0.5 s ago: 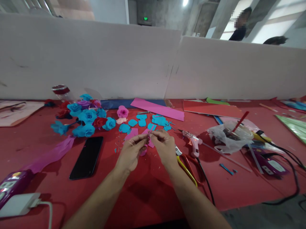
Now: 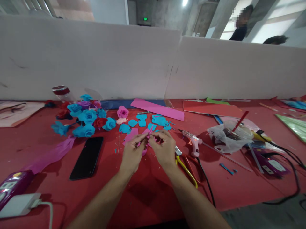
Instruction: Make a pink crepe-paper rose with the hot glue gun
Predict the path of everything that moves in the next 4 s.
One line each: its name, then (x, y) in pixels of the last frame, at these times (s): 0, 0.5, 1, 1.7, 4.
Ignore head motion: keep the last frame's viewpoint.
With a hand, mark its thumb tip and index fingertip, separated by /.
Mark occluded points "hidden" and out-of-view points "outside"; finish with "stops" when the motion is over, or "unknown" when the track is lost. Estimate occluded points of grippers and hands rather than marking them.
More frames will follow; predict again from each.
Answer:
left hand: (148, 140)/(149, 133) (145, 139)/(149, 134) (148, 139)/(150, 136) (147, 139)/(151, 138) (145, 137)/(144, 139)
right hand: (152, 137)/(149, 137) (152, 136)/(150, 138) (151, 134)/(150, 136) (148, 136)/(148, 136) (195, 150)/(197, 152)

